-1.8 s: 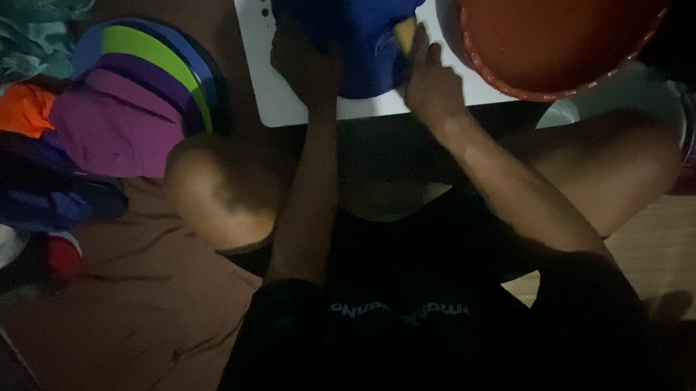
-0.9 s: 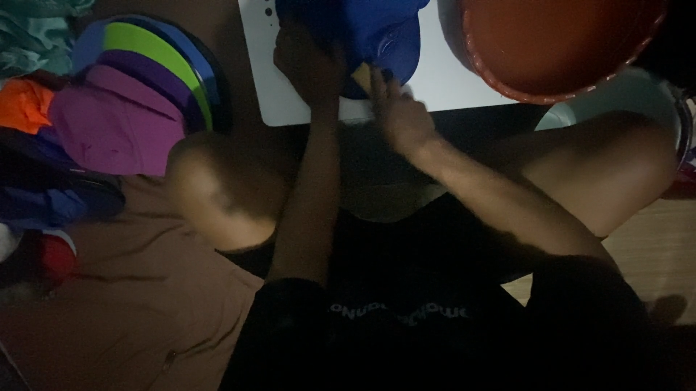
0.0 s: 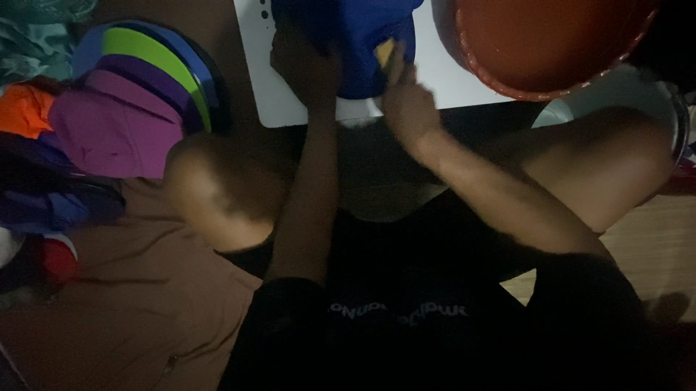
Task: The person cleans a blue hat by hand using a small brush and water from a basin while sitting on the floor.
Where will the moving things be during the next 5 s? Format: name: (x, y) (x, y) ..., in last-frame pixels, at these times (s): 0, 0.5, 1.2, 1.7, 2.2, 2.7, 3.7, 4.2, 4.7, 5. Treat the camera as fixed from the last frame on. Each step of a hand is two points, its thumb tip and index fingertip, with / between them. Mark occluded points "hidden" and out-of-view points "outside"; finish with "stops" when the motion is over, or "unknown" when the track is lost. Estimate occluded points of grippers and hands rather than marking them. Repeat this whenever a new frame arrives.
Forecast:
small yellow scrub brush: (386, 54) (388, 45) (363, 77) (374, 63) (382, 48) (411, 31) (413, 31) (419, 27) (416, 23) (360, 86)
right hand: (394, 88)/(400, 45) (380, 94)/(406, 34) (379, 107)/(373, 74) (389, 98)/(387, 53) (393, 82)/(398, 38) (417, 71)/(426, 25) (397, 72)/(429, 24) (390, 73)/(435, 21) (386, 61)/(433, 17) (362, 114)/(370, 78)

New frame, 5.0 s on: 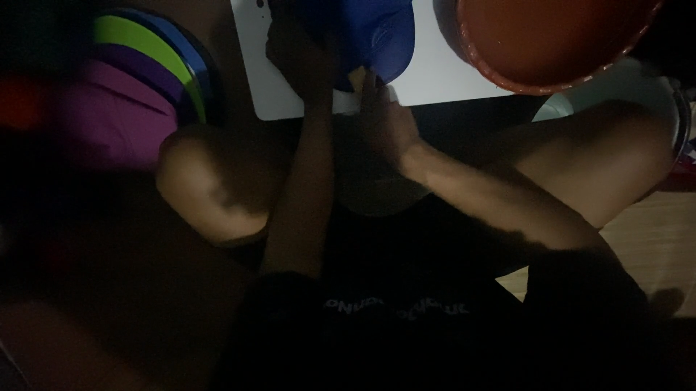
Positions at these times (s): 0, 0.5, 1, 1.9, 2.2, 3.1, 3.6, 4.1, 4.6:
small yellow scrub brush: (359, 80) (352, 82) (351, 80) (356, 68) (408, 24) (374, 62) (363, 78) (362, 82) (375, 68)
left hand: (330, 30)/(283, 13) (323, 26)/(287, 6) (322, 23)/(293, 13) (327, 23)/(289, 13) (321, 19)/(286, 12) (333, 23)/(286, 8) (320, 21)/(289, 14) (331, 24)/(292, 14) (328, 24)/(288, 15)
right hand: (361, 109)/(370, 72) (367, 113)/(367, 94) (379, 113)/(382, 121) (380, 92)/(372, 61) (406, 69)/(425, 23) (392, 99)/(387, 52) (371, 108)/(372, 72) (369, 111)/(369, 75) (379, 100)/(387, 66)

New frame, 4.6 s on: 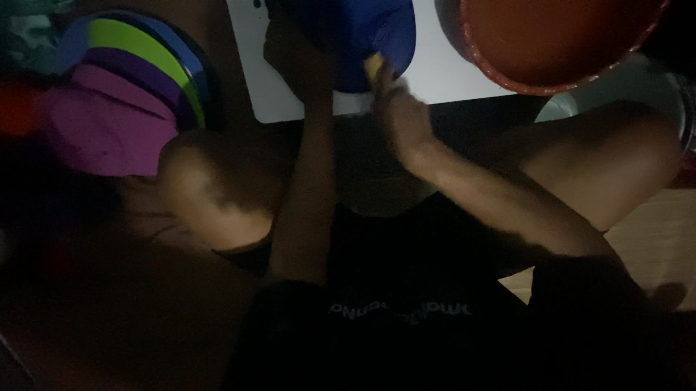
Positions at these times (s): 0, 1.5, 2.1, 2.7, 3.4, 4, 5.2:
small yellow scrub brush: (375, 68) (351, 63) (397, 33) (412, 23) (368, 57) (353, 78) (365, 63)
right hand: (380, 101)/(387, 66) (370, 93)/(357, 53) (399, 72)/(416, 58) (407, 64)/(426, 24) (372, 90)/(379, 62) (367, 103)/(368, 82) (377, 93)/(380, 72)

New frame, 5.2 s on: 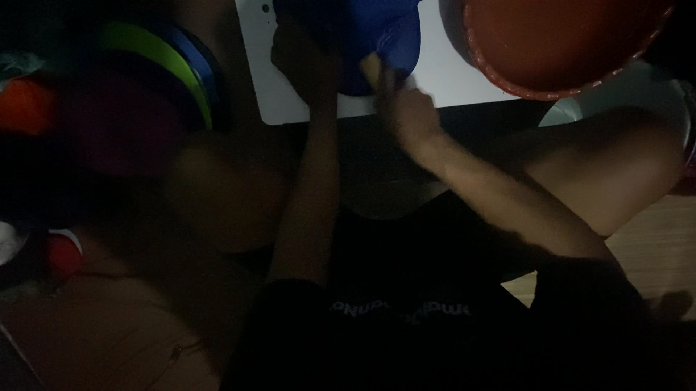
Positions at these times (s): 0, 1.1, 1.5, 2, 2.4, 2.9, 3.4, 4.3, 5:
small yellow scrub brush: (372, 70) (387, 29) (382, 34) (388, 30) (378, 47) (384, 43) (390, 35) (368, 60) (367, 59)
right hand: (383, 98)/(386, 78) (399, 77)/(413, 43) (400, 81)/(403, 62) (396, 80)/(400, 42) (391, 93)/(391, 47) (401, 86)/(408, 68) (402, 83)/(413, 72) (380, 98)/(381, 56) (380, 92)/(381, 58)

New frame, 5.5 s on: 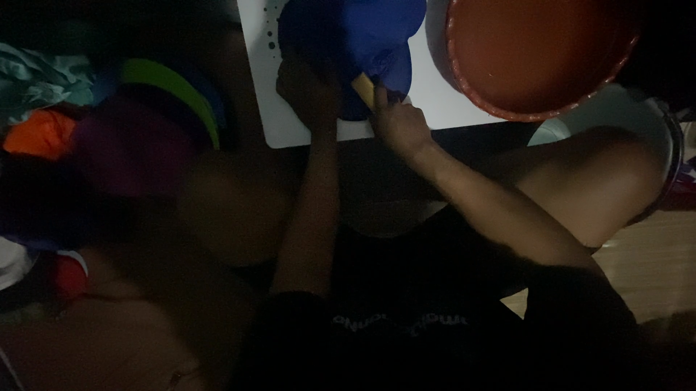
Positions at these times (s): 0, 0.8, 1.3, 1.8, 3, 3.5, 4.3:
small yellow scrub brush: (364, 89) (362, 92) (359, 89) (359, 91) (381, 83) (370, 86) (369, 86)
right hand: (373, 118)/(377, 88) (374, 121)/(375, 90) (379, 119)/(377, 90) (377, 121)/(373, 88) (391, 114)/(402, 116) (382, 117)/(385, 88) (382, 117)/(388, 112)

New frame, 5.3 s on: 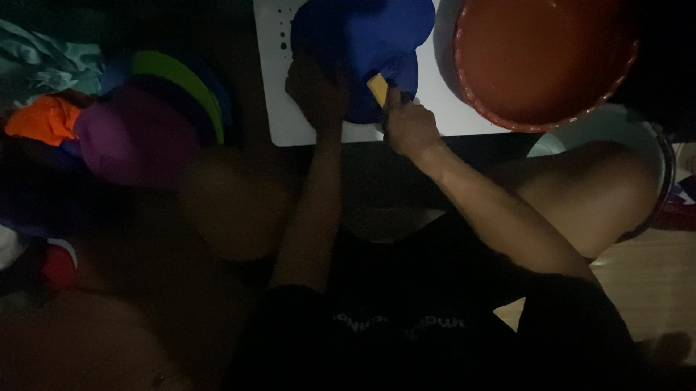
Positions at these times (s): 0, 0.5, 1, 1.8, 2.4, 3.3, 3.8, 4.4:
small yellow scrub brush: (378, 89) (377, 89) (377, 90) (377, 90) (381, 88) (370, 103) (368, 103) (372, 96)
right hand: (396, 122)/(394, 95) (390, 120)/(393, 97) (392, 128)/(394, 95) (388, 131)/(394, 94) (387, 125)/(397, 96) (387, 131)/(386, 103) (382, 129)/(382, 95) (382, 130)/(382, 98)

